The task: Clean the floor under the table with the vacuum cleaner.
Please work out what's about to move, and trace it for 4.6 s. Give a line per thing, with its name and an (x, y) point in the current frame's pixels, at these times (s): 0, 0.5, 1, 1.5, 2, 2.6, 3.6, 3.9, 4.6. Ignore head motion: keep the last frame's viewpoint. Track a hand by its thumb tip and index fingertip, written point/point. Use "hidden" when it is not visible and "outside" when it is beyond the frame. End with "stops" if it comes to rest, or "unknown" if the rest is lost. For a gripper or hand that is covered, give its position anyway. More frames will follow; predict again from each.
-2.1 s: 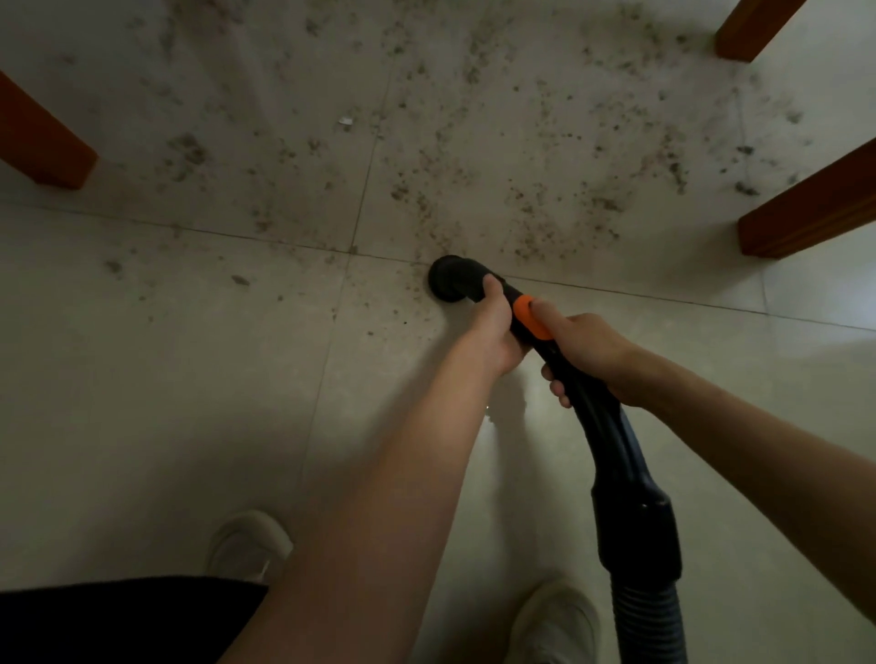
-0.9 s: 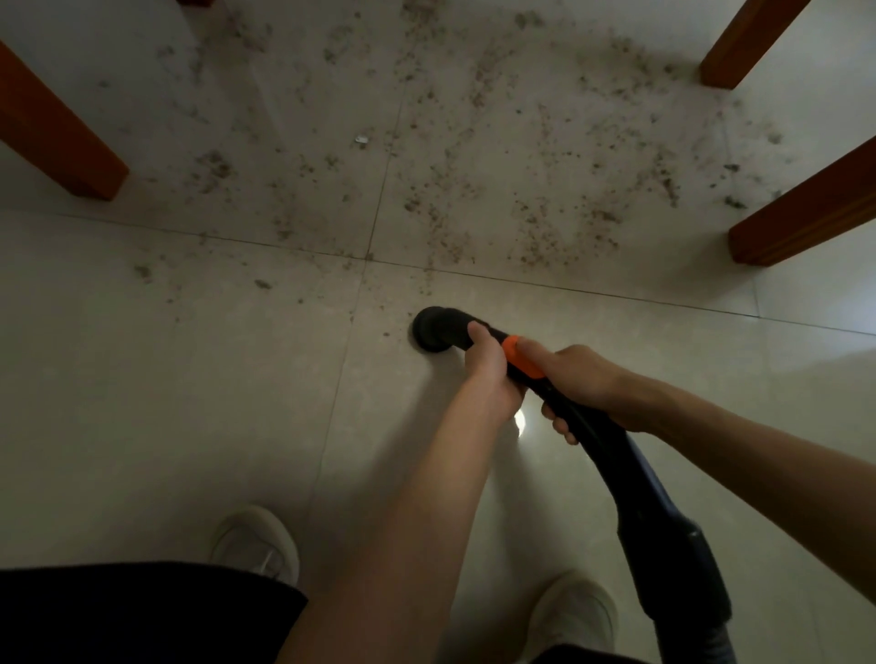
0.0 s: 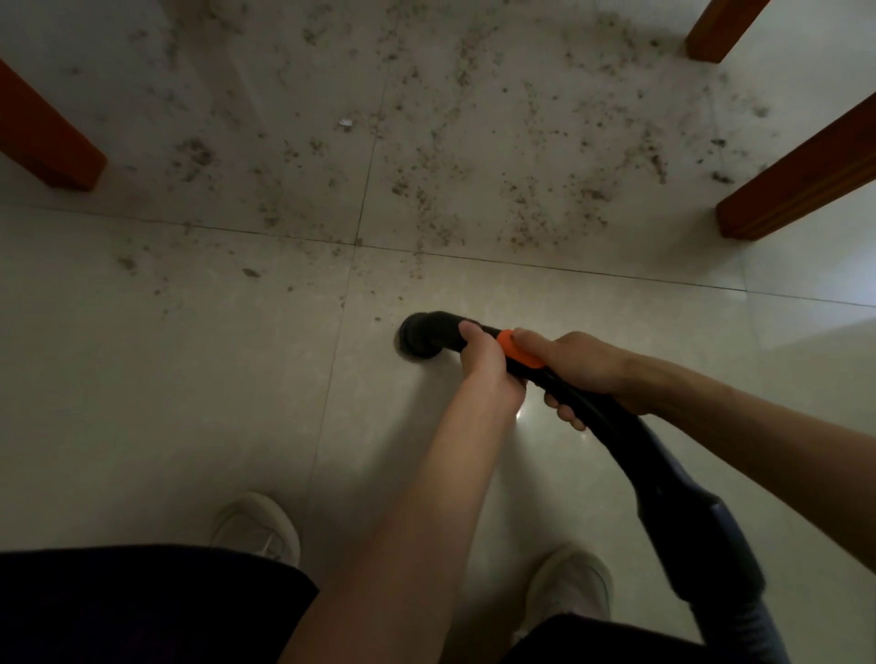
black vacuum hose wand with orange collar and round brush: (575, 400) (521, 390) (519, 376) (487, 345) (500, 361) (538, 379) (528, 397) (540, 414) (513, 402)
left hand: (472, 317)/(509, 337) (423, 309)/(468, 325) (431, 280)/(474, 304) (404, 250)/(451, 272) (413, 259)/(460, 283) (474, 263)/(506, 297) (468, 277)/(462, 306) (484, 290)/(469, 309) (457, 242)/(450, 266)
right hand: (503, 335)/(532, 390) (452, 320)/(477, 374) (457, 301)/(478, 352) (431, 270)/(449, 317) (440, 279)/(459, 329) (500, 291)/(506, 345) (490, 309)/(491, 352) (511, 322)/(511, 365) (477, 285)/(478, 314)

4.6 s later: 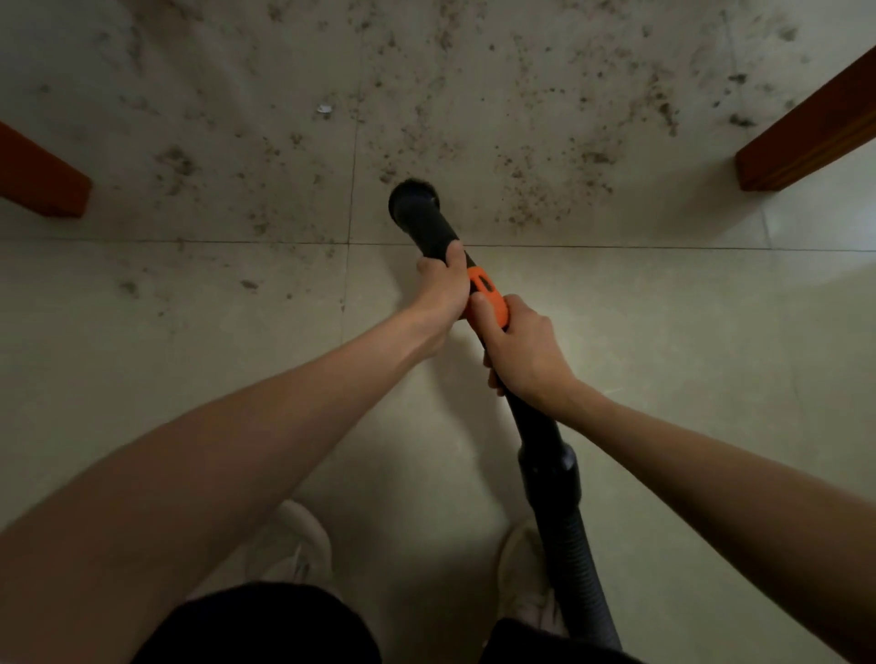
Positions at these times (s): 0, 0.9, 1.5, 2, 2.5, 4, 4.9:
black vacuum hose wand with orange collar and round brush: (520, 403) (420, 423) (457, 487) (527, 530) (510, 526) (486, 518) outside
left hand: (451, 241)/(447, 262) (354, 302)/(367, 320) (391, 368)/(405, 375) (507, 436)/(504, 444) (472, 422)/(473, 436) (429, 401)/(430, 416) (552, 545)/(539, 575)
right hand: (473, 290)/(478, 316) (367, 335)/(374, 350) (410, 411)/(420, 436) (504, 456)/(504, 497) (472, 438)/(472, 486) (445, 448)/(447, 467) (528, 570)/(527, 600)

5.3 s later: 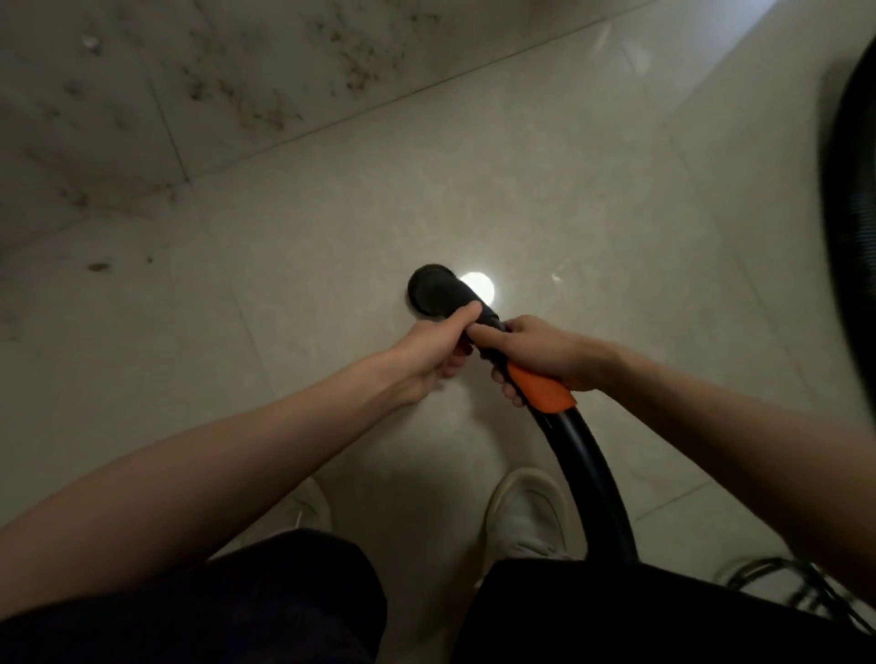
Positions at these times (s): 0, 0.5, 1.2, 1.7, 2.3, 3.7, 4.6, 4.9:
black vacuum hose wand with orange collar and round brush: (554, 409) (625, 445) (636, 446) (512, 433) (435, 372) (271, 343) (283, 320) (301, 291)
left hand: (479, 302)/(479, 333) (563, 332)/(560, 355) (567, 334)/(564, 354) (414, 357)/(428, 377) (337, 292)/(355, 303) (145, 255)/(203, 269) (159, 221)/(198, 245) (195, 187)/(232, 213)
right hand: (461, 330)/(478, 357) (544, 348)/(553, 384) (551, 350)/(554, 384) (403, 376)/(429, 406) (349, 314)/(372, 356) (156, 280)/(207, 318) (161, 242)/(212, 280) (196, 209)/(241, 252)

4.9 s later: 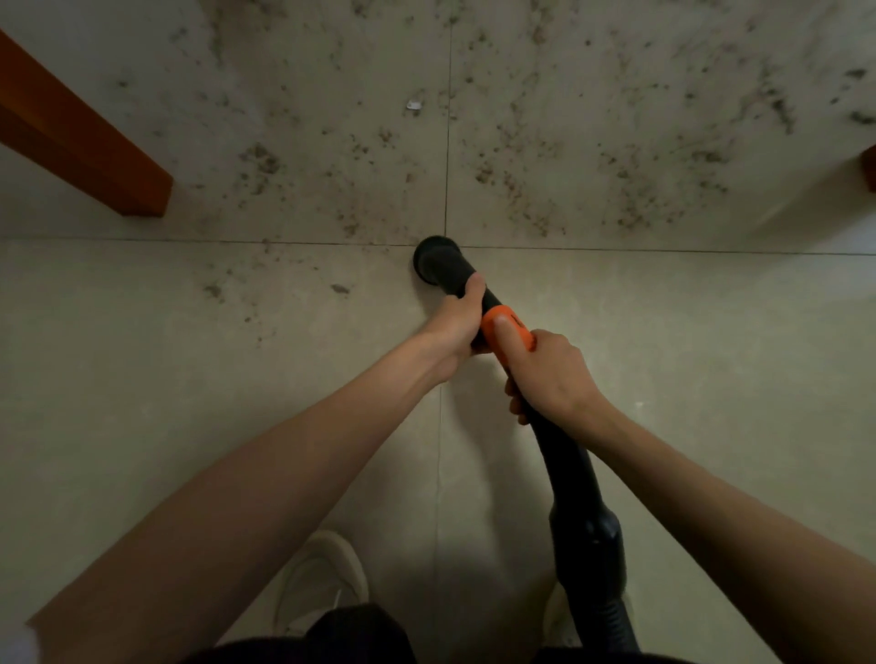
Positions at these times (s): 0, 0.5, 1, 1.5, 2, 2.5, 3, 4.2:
black vacuum hose wand with orange collar and round brush: (537, 416) (486, 380) (521, 372) (520, 364) (477, 352) (475, 369) (480, 373) (446, 403)
left hand: (477, 275)/(490, 305) (412, 255)/(427, 283) (453, 255)/(471, 282) (450, 276)/(469, 297) (395, 272)/(415, 292) (385, 302)/(412, 318) (397, 281)/(421, 298) (352, 320)/(380, 333)
right hand: (494, 312)/(500, 357) (430, 287)/(444, 333) (470, 287)/(473, 337) (463, 297)/(472, 350) (405, 290)/(421, 342) (394, 318)/(423, 368) (406, 303)/(430, 354) (360, 342)/(390, 388)

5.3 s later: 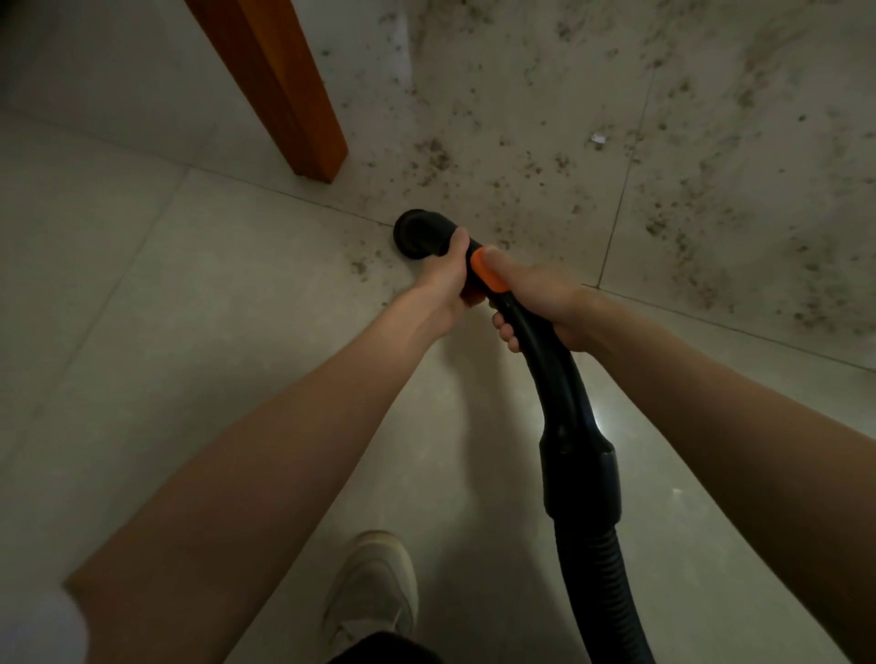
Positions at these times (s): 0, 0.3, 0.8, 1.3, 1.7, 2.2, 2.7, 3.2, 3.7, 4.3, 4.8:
black vacuum hose wand with orange collar and round brush: (531, 334) (556, 350) (562, 418) (537, 431) (513, 423) (464, 418) (450, 415) (417, 382) (378, 355) (406, 420) (447, 408)
left hand: (465, 230)/(481, 253) (475, 251)/(500, 274) (468, 323)/(490, 338) (447, 325)/(468, 340) (419, 326)/(447, 340) (379, 306)/(412, 325) (362, 293)/(400, 314) (344, 247)/(381, 271) (324, 218)/(355, 250) (369, 272)/(394, 304) (405, 259)/(428, 294)
right hand: (477, 251)/(485, 303) (491, 269)/(502, 325) (487, 346)/(510, 407) (462, 348)/(480, 410) (433, 352)/(456, 406) (392, 334)/(411, 383) (385, 331)/(398, 379) (361, 282)/(374, 333) (331, 254)/(338, 302) (372, 316)/(375, 364) (417, 298)/(416, 349)

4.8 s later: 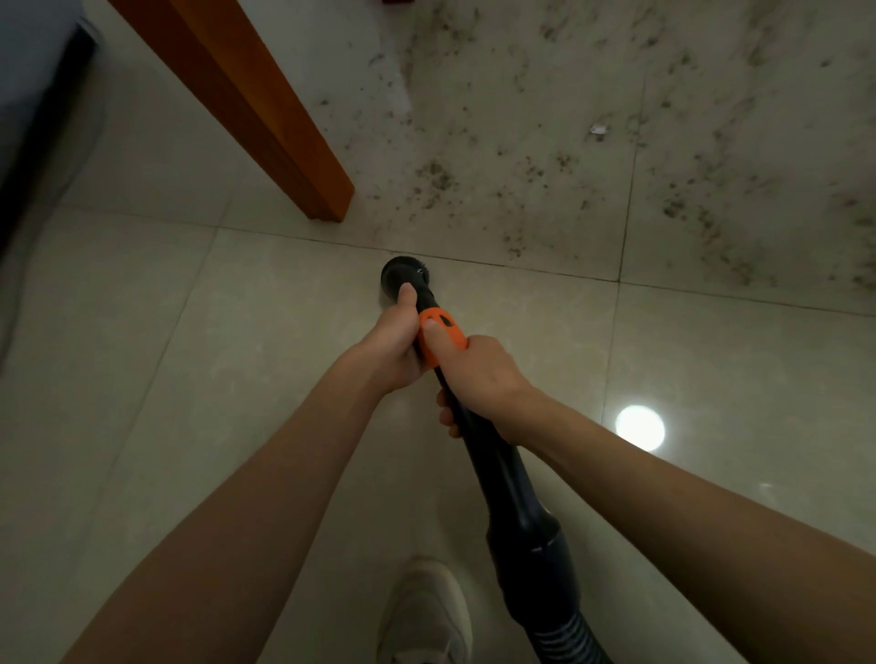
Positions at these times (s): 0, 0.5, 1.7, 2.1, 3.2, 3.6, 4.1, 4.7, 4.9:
black vacuum hose wand with orange collar and round brush: (472, 426) (425, 377) (385, 313) (387, 276) (376, 332) (393, 297) (408, 297) (407, 352) (417, 387)
left hand: (413, 284)/(442, 313) (371, 250)/(400, 278) (360, 200)/(380, 226) (377, 173)/(389, 199) (394, 212)/(405, 245) (403, 190)/(411, 223) (408, 168)/(416, 203) (424, 215)/(432, 248) (421, 230)/(434, 266)
right hand: (425, 321)/(432, 371) (374, 280)/(385, 328) (359, 221)/(354, 275) (367, 175)/(352, 229) (383, 228)/(351, 279) (394, 198)/(363, 255) (403, 199)/(389, 249) (412, 256)/(392, 301) (418, 278)/(404, 322)

